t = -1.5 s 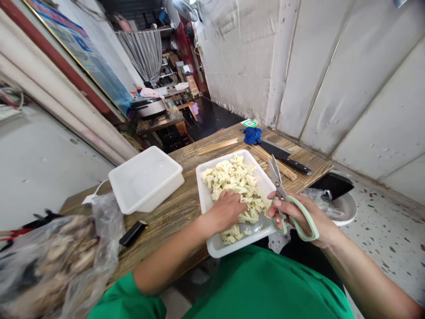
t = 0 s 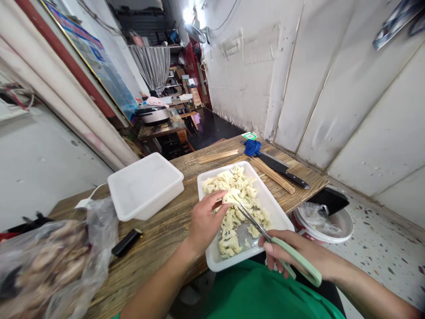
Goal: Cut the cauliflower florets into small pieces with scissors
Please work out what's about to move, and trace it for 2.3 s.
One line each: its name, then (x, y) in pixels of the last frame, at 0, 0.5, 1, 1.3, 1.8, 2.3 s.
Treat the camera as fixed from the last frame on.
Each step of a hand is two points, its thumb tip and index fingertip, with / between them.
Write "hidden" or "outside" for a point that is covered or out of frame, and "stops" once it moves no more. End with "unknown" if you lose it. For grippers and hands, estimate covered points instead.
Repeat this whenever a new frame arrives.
green-handled scissors: (272, 242) (274, 236) (277, 237) (276, 242) (274, 237) (257, 196)
cauliflower floret: (232, 198) (232, 201) (233, 201) (235, 204) (222, 196) (236, 204)
left hand: (229, 203)/(228, 193) (226, 206)/(231, 196) (229, 206)/(235, 197) (230, 209)/(237, 200) (220, 200)/(219, 194) (235, 206)/(231, 199)
right hand: (263, 247)/(262, 254) (262, 245)/(275, 253) (264, 248)/(279, 257) (264, 253)/(279, 261) (263, 248)/(279, 254) (235, 204)/(246, 198)

